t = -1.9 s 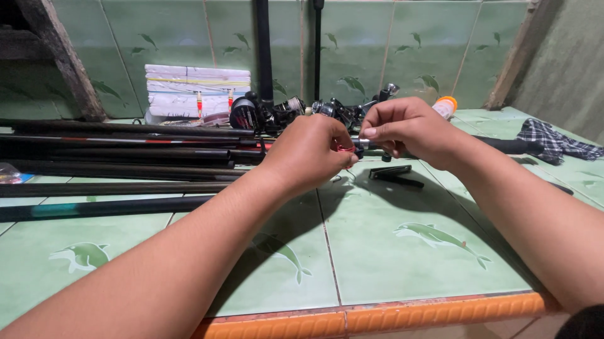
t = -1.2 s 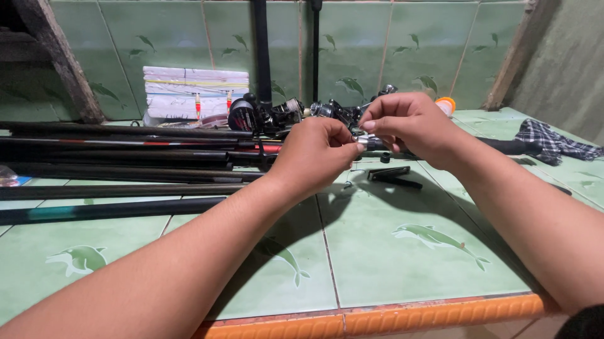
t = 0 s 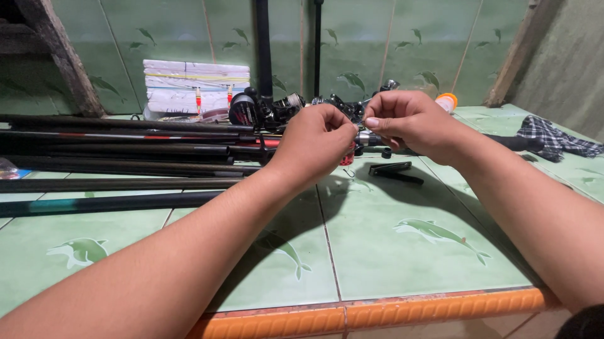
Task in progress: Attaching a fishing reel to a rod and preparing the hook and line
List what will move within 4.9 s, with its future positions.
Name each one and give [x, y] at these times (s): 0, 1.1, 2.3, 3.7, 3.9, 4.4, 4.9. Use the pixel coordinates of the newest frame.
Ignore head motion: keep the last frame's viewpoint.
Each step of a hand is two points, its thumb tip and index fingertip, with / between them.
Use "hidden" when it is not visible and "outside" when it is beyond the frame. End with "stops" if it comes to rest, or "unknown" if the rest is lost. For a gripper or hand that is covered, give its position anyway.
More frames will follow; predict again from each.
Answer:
black nail clipper: [393, 171] [386, 172] [360, 126] stops
small fishing hook on line: [348, 172] [337, 171] [331, 167] stops
left hand: [347, 132]/[356, 137] [337, 129]/[347, 132] [328, 124]/[340, 124] [332, 127]/[341, 131] [333, 128]/[342, 132] [331, 128]/[341, 131] [330, 127]/[338, 129]
right hand: [366, 124]/[367, 123] [387, 188]/[393, 171] [368, 125]/[367, 137] [364, 128]/[355, 132] stops

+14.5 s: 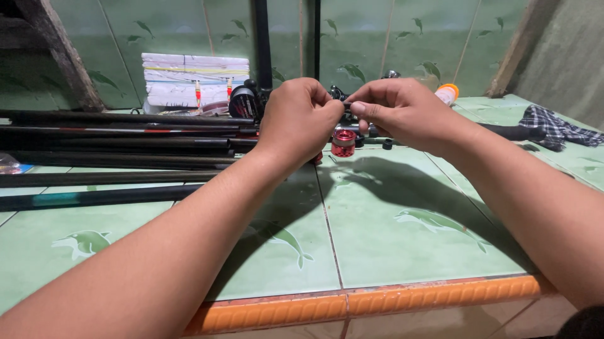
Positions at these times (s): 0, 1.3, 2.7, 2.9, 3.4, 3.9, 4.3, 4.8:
black nail clipper: [349, 106] [350, 107] [350, 106] [350, 105] [366, 122] [383, 164] stops
small fishing hook on line: [332, 159] [331, 159] [329, 156] [331, 156] [327, 154] [333, 159] [340, 166] [348, 157]
left hand: [330, 112]/[337, 117] [329, 110]/[331, 115] [327, 107]/[334, 113] [327, 107]/[334, 114] [321, 104]/[331, 110] [336, 111]/[333, 125] [338, 117]/[343, 123] [346, 115]/[353, 115]
right hand: [355, 108]/[347, 111] [355, 108]/[349, 112] [357, 101]/[349, 110] [357, 101]/[349, 105] [365, 134]/[363, 124] [371, 103]/[366, 99] [358, 115]/[357, 109] [364, 101]/[362, 95]

